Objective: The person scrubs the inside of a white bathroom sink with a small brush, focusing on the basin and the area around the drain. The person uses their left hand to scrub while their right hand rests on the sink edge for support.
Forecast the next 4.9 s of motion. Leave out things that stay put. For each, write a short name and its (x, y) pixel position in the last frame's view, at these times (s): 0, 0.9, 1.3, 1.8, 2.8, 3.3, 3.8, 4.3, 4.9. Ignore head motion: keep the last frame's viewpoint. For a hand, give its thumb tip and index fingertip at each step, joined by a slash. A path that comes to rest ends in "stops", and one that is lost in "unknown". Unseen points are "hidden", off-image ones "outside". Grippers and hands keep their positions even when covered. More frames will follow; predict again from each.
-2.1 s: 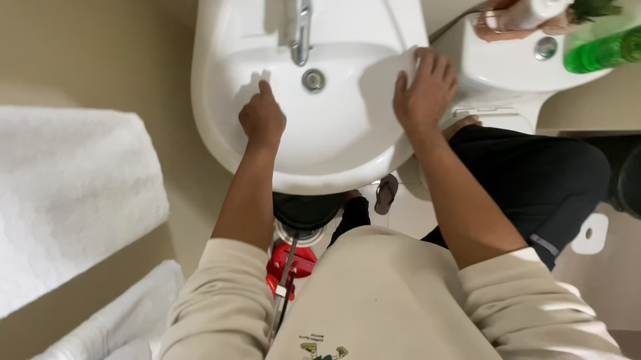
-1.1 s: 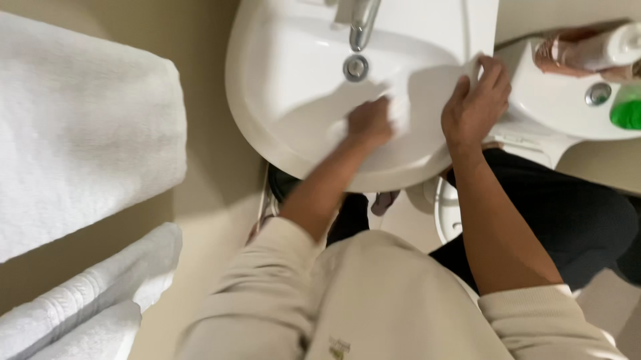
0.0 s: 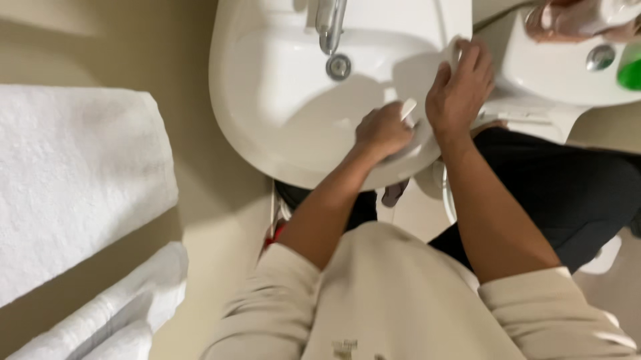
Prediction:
small white scrub brush: (405, 113) (305, 60) (283, 61) (345, 85) (404, 110) (308, 99) (273, 70) (302, 94) (277, 60)
left hand: (413, 120)/(405, 119) (312, 68)/(294, 61) (290, 67)/(280, 58) (341, 92)/(344, 75) (405, 126)/(399, 115) (305, 112)/(306, 107) (265, 95)/(269, 86) (294, 105)/(299, 102) (276, 67)/(277, 74)

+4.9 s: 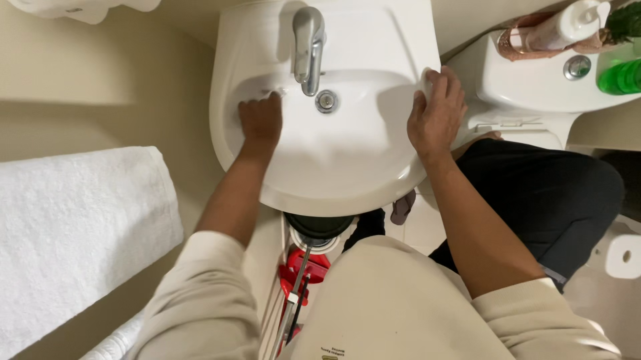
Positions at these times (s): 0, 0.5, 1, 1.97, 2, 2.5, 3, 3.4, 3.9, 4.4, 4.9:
small white scrub brush: (272, 98) (275, 120) (280, 105) (382, 116) (385, 106) (301, 126) (293, 159) (311, 155) (259, 118) (318, 132) (361, 128)
left hand: (273, 104)/(274, 111) (273, 133)/(272, 134) (276, 118)/(275, 111) (381, 121)/(371, 119) (396, 104)/(380, 109) (301, 142)/(302, 139) (289, 172)/(285, 163) (308, 163)/(304, 166) (266, 129)/(267, 133) (315, 143)/(320, 126) (371, 135)/(363, 130)
right hand: (420, 93)/(429, 75) (421, 93)/(429, 75) (419, 95)/(427, 76) (418, 94)/(426, 75) (419, 95)/(426, 75) (421, 87)/(430, 72) (421, 94)/(426, 74) (419, 91)/(427, 73) (420, 93)/(428, 76) (418, 88)/(425, 76) (358, 161)/(360, 126)

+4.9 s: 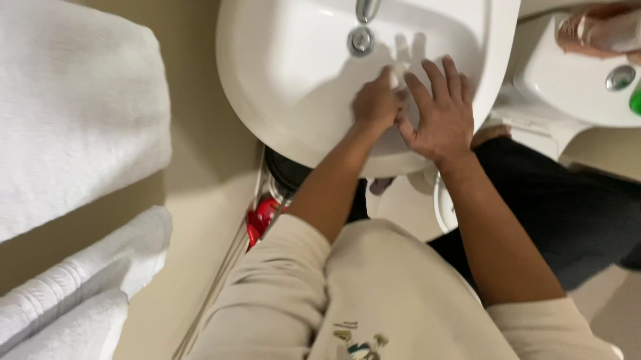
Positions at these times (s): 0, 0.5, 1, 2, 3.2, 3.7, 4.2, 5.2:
small white scrub brush: (395, 79) (328, 58) (312, 35) (382, 76) (317, 54) (325, 53) (319, 51) (331, 56)
left hand: (404, 90)/(395, 82) (334, 73)/(319, 53) (313, 52)/(301, 26) (390, 90)/(374, 69) (318, 71)/(303, 54) (328, 69)/(310, 48) (322, 67)/(305, 46) (336, 71)/(323, 53)
right hand: (397, 114)/(408, 75) (378, 91)/(396, 34) (383, 111)/(402, 57) (398, 114)/(424, 53) (396, 123)/(426, 53) (398, 114)/(426, 50) (398, 110)/(428, 46) (395, 107)/(431, 43)

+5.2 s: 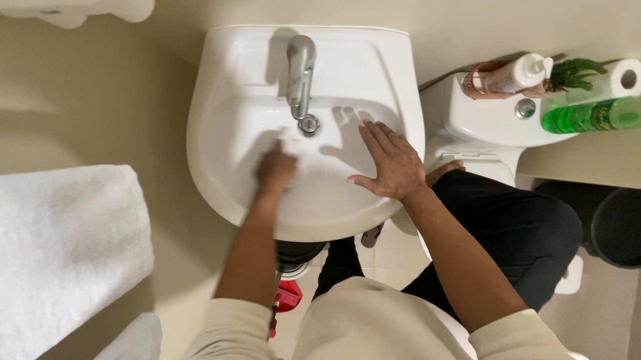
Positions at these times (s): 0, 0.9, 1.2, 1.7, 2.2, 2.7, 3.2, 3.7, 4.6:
small white scrub brush: (288, 147) (321, 153) (284, 146) (309, 150) (346, 133) (315, 146) (285, 136) (298, 135) (298, 135)
left hand: (295, 157)/(282, 146) (327, 163)/(314, 151) (286, 159)/(272, 144) (313, 160)/(301, 145) (353, 143)/(341, 136) (316, 157)/(309, 150) (288, 148)/(278, 141) (297, 146)/(290, 141) (298, 147)/(292, 142)
right hand: (347, 179)/(361, 126) (350, 173)/(363, 128) (352, 171)/(362, 129) (352, 168)/(363, 127) (353, 167)/(365, 129) (368, 153)/(378, 155) (357, 159)/(374, 164) stops

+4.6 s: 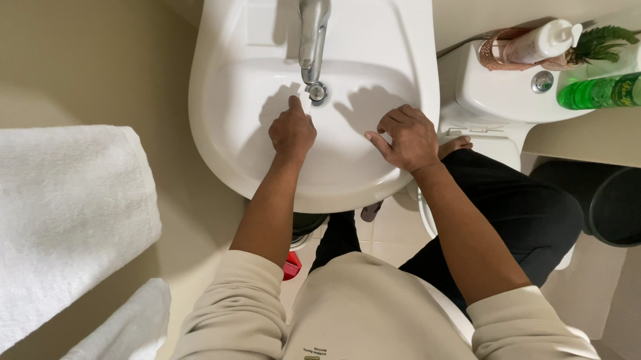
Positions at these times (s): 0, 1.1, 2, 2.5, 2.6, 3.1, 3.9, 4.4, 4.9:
small white scrub brush: (304, 104) (415, 116) (387, 32) (392, 2) (390, 16) (293, 147) (316, 106) (300, 102) (262, 91)
left hand: (305, 116)/(298, 112) (405, 136)/(398, 118) (382, 60)/(367, 41) (388, 23)/outside (385, 45)/(369, 25) (294, 159)/(282, 153) (320, 119)/(303, 105) (307, 112)/(290, 101) (266, 103)/(252, 89)
right hand: (365, 131)/(384, 134) (389, 136)/(385, 124) (374, 137)/(372, 117) (374, 136)/(374, 118) (374, 136)/(374, 118) (370, 136)/(373, 120) (371, 135)/(372, 112) (372, 131)/(372, 108) (375, 130)/(373, 109)

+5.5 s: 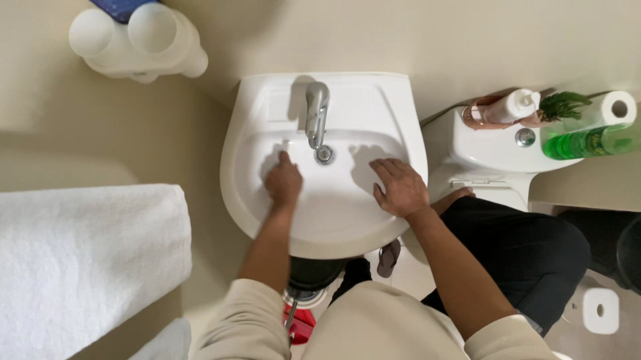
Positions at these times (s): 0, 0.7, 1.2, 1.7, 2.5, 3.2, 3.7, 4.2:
small white scrub brush: (291, 158) (316, 166) (269, 158) (278, 165) (279, 164) (270, 176) (338, 205) (383, 166)
left hand: (294, 165)/(283, 157) (318, 177)/(307, 164) (270, 174)/(264, 160) (278, 180)/(273, 169) (279, 177)/(274, 168) (269, 194)/(265, 193) (347, 213)/(343, 203) (397, 168)/(392, 164)
right hand: (375, 184)/(372, 165) (369, 183)/(368, 162) (371, 177)/(372, 156) (372, 178)/(373, 158) (372, 176)/(373, 157) (374, 174)/(374, 157) (373, 178)/(374, 155) (374, 177)/(385, 144)

